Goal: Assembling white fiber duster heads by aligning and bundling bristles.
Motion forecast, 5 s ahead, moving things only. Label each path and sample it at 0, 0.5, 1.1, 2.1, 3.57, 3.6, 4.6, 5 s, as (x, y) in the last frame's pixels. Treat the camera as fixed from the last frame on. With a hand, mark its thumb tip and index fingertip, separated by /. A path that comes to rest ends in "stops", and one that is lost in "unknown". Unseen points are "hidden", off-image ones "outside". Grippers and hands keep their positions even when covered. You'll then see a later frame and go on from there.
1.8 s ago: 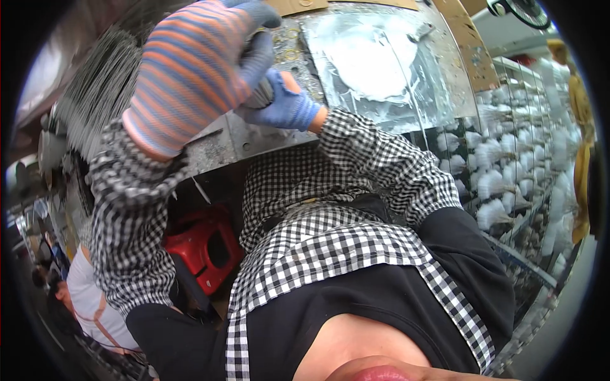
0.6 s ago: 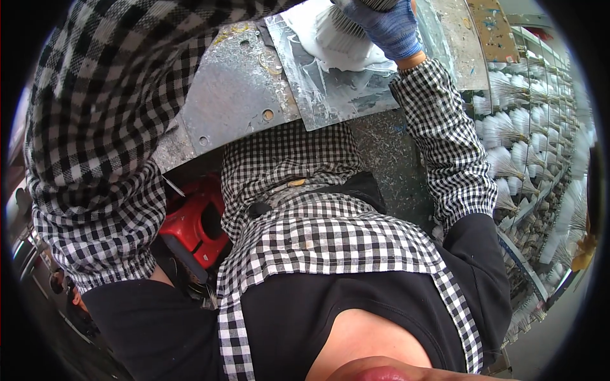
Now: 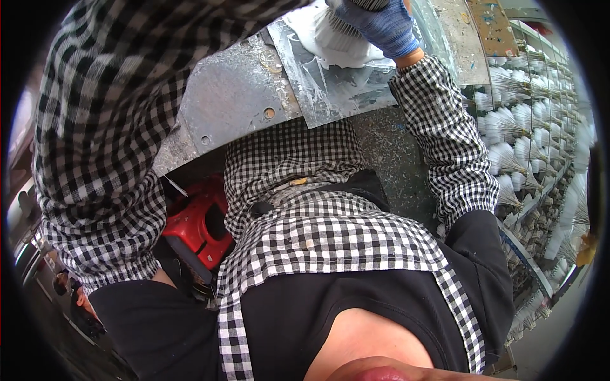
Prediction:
bundle of white-bristled wire brushes: (347, 17) (351, 19) (358, 19) outside (107, 41) (110, 39) (228, 15) (270, 25)
left hand: (458, 37)/(486, 2) (468, 48)/(505, 8) (480, 56)/(526, 15) (438, 21)/outside outside outside/(132, 0) (224, 42)/(232, 23) (277, 47)/(267, 35)
right hand: (327, 4)/outside outside (334, 9)/outside (337, 18)/outside outside outside unknown

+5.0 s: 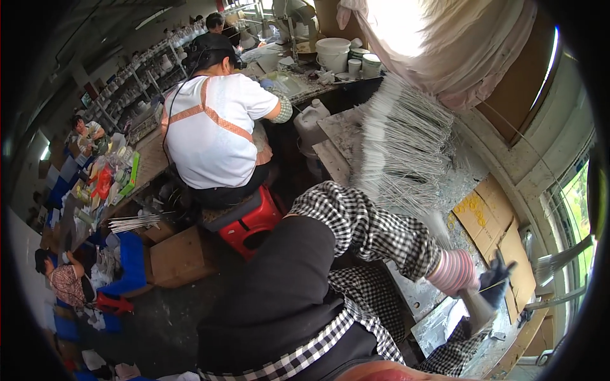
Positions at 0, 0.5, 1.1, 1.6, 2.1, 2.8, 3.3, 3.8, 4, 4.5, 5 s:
bundle of white-bristled wire brushes: (464, 286) (463, 293) (480, 290) (473, 252) (459, 253) (448, 236) (440, 219) (450, 238) (448, 228) (438, 232) (440, 245)
yellow rubber band: hidden hidden hidden (482, 236) hidden hidden hidden hidden (453, 183) (463, 195) (471, 214)
left hand: (454, 292)/(459, 286) (449, 298)/(455, 292) (454, 312)/(475, 290) (467, 292)/(475, 280) (457, 255)/(470, 263) (439, 236)/(455, 243) (423, 210)/(439, 216) (438, 206)/(458, 218) (445, 199)/(456, 213) (447, 231)/(446, 231) (448, 249)/(447, 246)
right hand: (510, 265)/(495, 251) (496, 264)/(494, 257) (521, 274)/(545, 264) (486, 299)/(538, 270) (478, 329)/(481, 322) (459, 325)/(461, 318) (450, 323)/(450, 316) (448, 325)/(448, 317) (454, 324)/(453, 317) (462, 279)/(461, 270) (436, 283)/(439, 274)

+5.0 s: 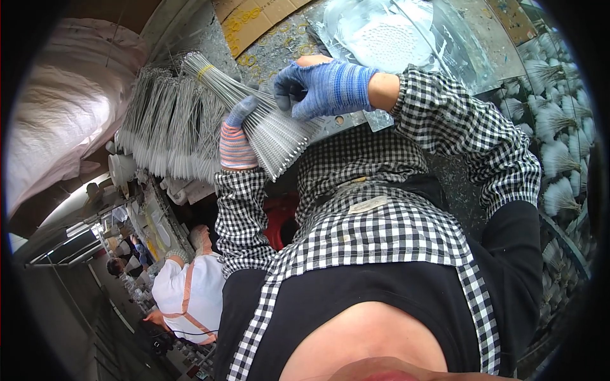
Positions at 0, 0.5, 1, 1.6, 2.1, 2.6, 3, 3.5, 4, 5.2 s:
bundle of white-bristled wire brushes: (248, 107) (236, 102) (224, 95) (212, 93) (207, 101) (215, 99) (229, 101) (232, 96) (232, 68) (445, 34)
yellow rubber band: (204, 70) (183, 66) (164, 68) (147, 73) (139, 85) (154, 77) (177, 77) (178, 73) (168, 46) hidden
left hand: (248, 100)/(258, 86) (252, 104)/(231, 72) (247, 106)/(213, 63) (236, 104)/(195, 61) (228, 112)/(185, 68) (221, 109)/(196, 68) (215, 101)/(221, 73) (219, 96)/(227, 72) (243, 75)/(229, 37) (385, 25)/(383, 2)
right hand: (295, 118)/(288, 107) (309, 114)/(304, 104) (298, 116)/(291, 97) (286, 109)/(282, 92) (279, 115)/(276, 95) (261, 127)/(257, 112) (253, 112)/(253, 101) (261, 117)/(257, 99) (287, 83)/(281, 55) (375, 46)/(374, 32)

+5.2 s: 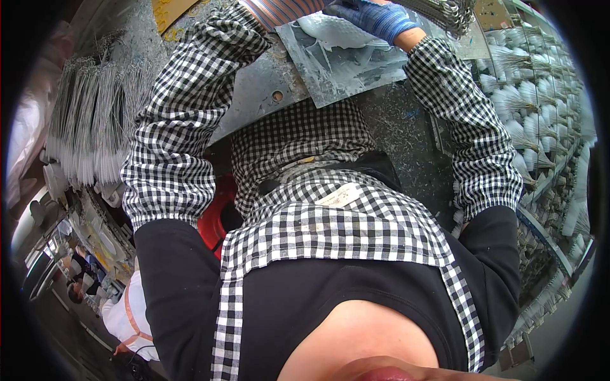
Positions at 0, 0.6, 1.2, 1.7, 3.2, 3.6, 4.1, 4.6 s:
bundle of white-bristled wire brushes: (419, 8) outside (129, 59) (104, 106) (125, 106) (151, 60) outside outside
yellow rubber band: hidden outside (64, 130) hidden (65, 133) (80, 43) outside (396, 5)
left hand: outside outside (74, 99)/(99, 53) (122, 114)/(112, 98) (79, 133)/(98, 92) (150, 39)/(133, 25) outside outside
right hand: (330, 12)/outside (331, 13)/(333, 6) (365, 38)/(380, 13) (287, 134)/(287, 123) (295, 98)/(294, 86) (258, 61)/(256, 49) (316, 11)/outside (322, 20)/(324, 8)

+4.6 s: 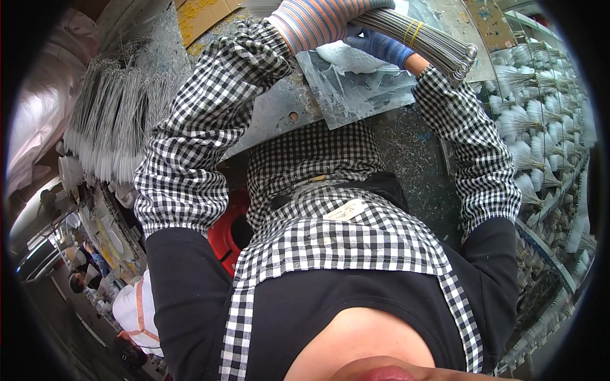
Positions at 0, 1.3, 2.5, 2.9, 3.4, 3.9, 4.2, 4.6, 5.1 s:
bundle of white-bristled wire brushes: (381, 21) (110, 53) (87, 78) outside hidden hidden hidden hidden hidden
loose bunch of white-bristled wire brushes: hidden hidden hidden hidden (177, 133) (180, 124) (182, 129) (193, 144) (190, 152)
yellow rubber band: (413, 32) (51, 71) (47, 83) hidden hidden hidden hidden hidden hidden
large pile of wire brushes: (119, 122) (119, 122) (119, 122) (119, 122) (119, 122) (119, 122) (133, 127) (135, 131) (102, 127)
left hand: (366, 18)/(384, 8) (80, 51)/(83, 46) (74, 62)/(78, 56) unknown

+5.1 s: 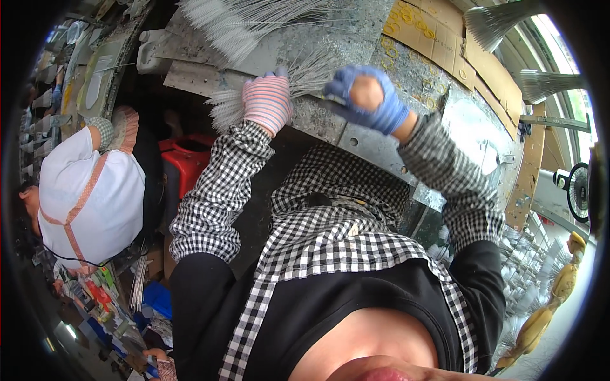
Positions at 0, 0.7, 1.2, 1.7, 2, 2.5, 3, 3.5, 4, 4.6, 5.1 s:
loose bunch of white-bristled wire brushes: (274, 88) (302, 96) (460, 85) (447, 87) (439, 89) (399, 82) (350, 154) (343, 140) (347, 139) (353, 117) (221, 87)
left hand: (286, 102)/(277, 77) (315, 102)/(307, 69) (448, 96)/(463, 66) (449, 64)/(479, 73) (448, 87)/(468, 85) (378, 142)/(399, 103) (360, 100)/(377, 112) (334, 204)/(339, 188) (337, 198)/(335, 190) (326, 188)/(322, 175) (264, 165)/(258, 155)
right hand: (330, 96)/(329, 88) (411, 58)/(412, 38) (422, 84)/(470, 16) (462, 77)/(462, 4) (438, 159)/(528, 61) (368, 135)/(403, 104) (366, 147)/(390, 125) (335, 211)/(347, 181) (340, 196)/(340, 182) (372, 183)/(372, 180) (396, 169)/(401, 159)

